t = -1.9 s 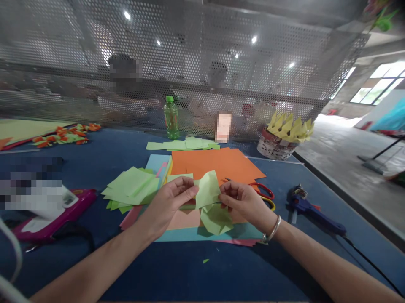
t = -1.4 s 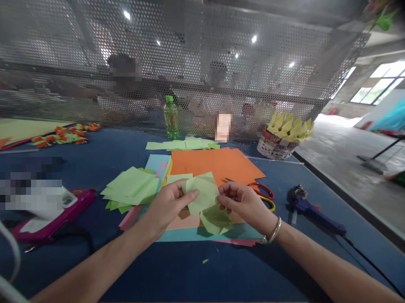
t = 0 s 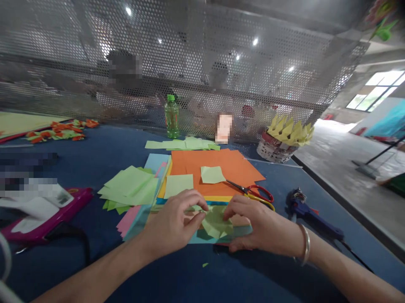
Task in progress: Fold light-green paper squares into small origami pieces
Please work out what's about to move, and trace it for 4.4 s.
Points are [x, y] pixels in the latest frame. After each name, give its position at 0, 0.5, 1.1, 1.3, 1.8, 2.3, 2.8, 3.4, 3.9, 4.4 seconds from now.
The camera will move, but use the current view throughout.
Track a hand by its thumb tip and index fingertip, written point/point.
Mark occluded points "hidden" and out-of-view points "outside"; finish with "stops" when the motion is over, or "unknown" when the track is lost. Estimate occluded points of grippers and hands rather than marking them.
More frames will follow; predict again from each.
left hand: [205, 211]/[207, 214] [212, 236]/[213, 230] [200, 219]/[207, 229] [202, 222]/[212, 229] [208, 229]/[216, 226] [207, 223]/[213, 226] [207, 223]/[213, 228] [206, 223]/[214, 226] [206, 224]/[214, 226] [207, 222]/[216, 220]
right hand: [229, 249]/[227, 225] [234, 225]/[233, 235] [230, 226]/[226, 232] [230, 229]/[226, 235] [231, 225]/[227, 231] [231, 225]/[226, 231] [230, 225]/[227, 231] [230, 224]/[228, 232] [231, 223]/[227, 230] [235, 219]/[230, 227]

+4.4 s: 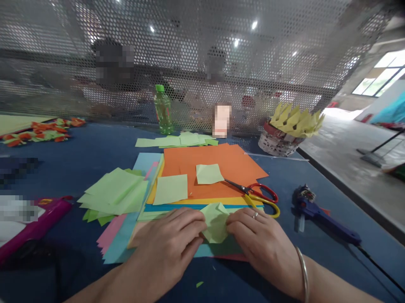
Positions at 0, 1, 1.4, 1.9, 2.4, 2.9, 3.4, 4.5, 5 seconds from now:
left hand: [201, 232]/[211, 229] [204, 234]/[212, 238] [201, 231]/[210, 226] [202, 234]/[210, 235] [202, 236]/[212, 234] [204, 243]/[215, 243] [204, 243]/[215, 242] [205, 246]/[214, 246] [206, 246]/[220, 239]
right hand: [234, 228]/[228, 236] [224, 234]/[220, 236] [227, 238]/[220, 240] [224, 230]/[222, 236] [223, 239]/[220, 235] [224, 231]/[222, 239] [224, 233]/[224, 239] [222, 226]/[226, 233] [222, 228]/[226, 234]

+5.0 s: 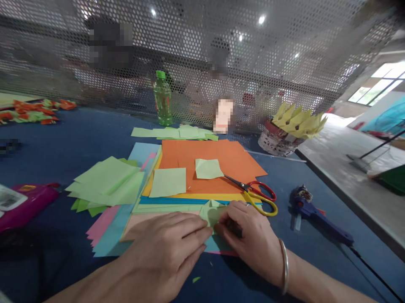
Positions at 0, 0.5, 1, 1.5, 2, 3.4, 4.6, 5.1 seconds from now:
creased light-green origami piece: [212, 215] [216, 216] [215, 216] [216, 216] [217, 217] [218, 220] [212, 220] [209, 228]
left hand: [205, 242]/[218, 235] [205, 241]/[216, 238] [206, 240]/[217, 237] [206, 240]/[215, 237] [204, 241]/[215, 239] [201, 235]/[214, 228] [196, 216]/[201, 201] [206, 220]/[201, 206]
right hand: [220, 224]/[224, 230] [230, 235]/[231, 226] [232, 226]/[233, 230] [233, 226]/[234, 229] [239, 226]/[233, 222] [238, 230]/[233, 241] [233, 227]/[231, 237] [233, 233]/[228, 244]

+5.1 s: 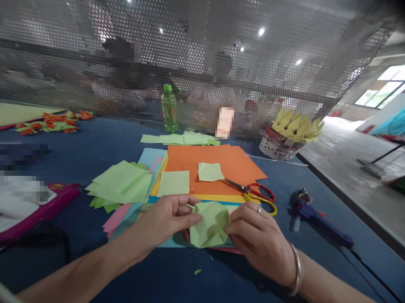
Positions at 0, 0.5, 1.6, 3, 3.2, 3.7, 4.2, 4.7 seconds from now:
creased light-green origami piece: [209, 224] [210, 217] [209, 215] [210, 209] [211, 210] [212, 214] stops
left hand: [206, 216]/[203, 206] [207, 212]/[202, 202] [205, 207]/[200, 203] [206, 215]/[202, 207] [205, 216]/[202, 206] [195, 209]/[200, 193] [204, 226]/[206, 228] [205, 226]/[207, 230]
right hand: [232, 229]/[226, 238] [221, 229]/[234, 243] [227, 221]/[235, 237] [226, 224]/[227, 213] [229, 223]/[222, 225] [227, 225]/[227, 234] [226, 224]/[220, 221] [225, 226]/[217, 231]

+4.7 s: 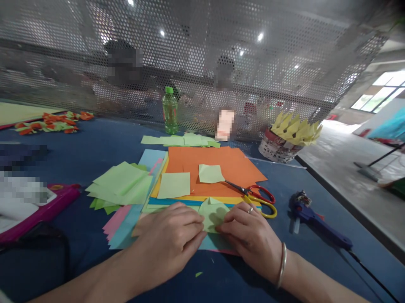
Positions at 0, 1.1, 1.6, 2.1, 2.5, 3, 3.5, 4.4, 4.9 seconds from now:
left hand: [207, 228]/[208, 233] [209, 237]/[215, 237] [206, 237]/[211, 236] [206, 237]/[210, 236] [206, 234]/[210, 235] [190, 228]/[210, 221] [187, 238]/[212, 232] [192, 239]/[211, 230] [191, 237]/[210, 232]
right hand: [226, 228]/[218, 233] [224, 231]/[218, 235] [222, 230]/[218, 234] [217, 223]/[222, 228] [219, 221]/[221, 226] [217, 222]/[220, 224] [218, 222]/[219, 224] [215, 220]/[224, 217] [220, 221]/[224, 215]

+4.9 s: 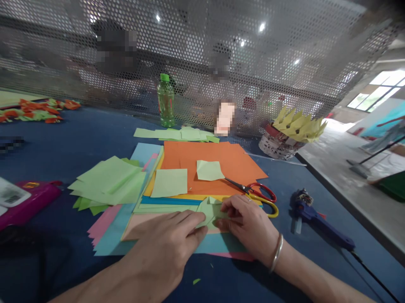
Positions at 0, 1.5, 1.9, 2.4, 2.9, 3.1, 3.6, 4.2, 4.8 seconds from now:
left hand: [188, 240]/[209, 233] [187, 210]/[200, 204] [194, 210]/[196, 217] [193, 212]/[197, 218] [193, 212]/[199, 214] [198, 218]/[205, 214] [202, 226]/[207, 219] [202, 227]/[204, 239] [196, 228]/[200, 239]
right hand: [219, 220]/[224, 215] [229, 220]/[221, 207] [226, 218]/[220, 207] [226, 219]/[220, 207] [227, 219]/[221, 208] [219, 224]/[220, 210] [222, 226]/[224, 227] [216, 245]/[218, 233] [224, 234]/[219, 235]

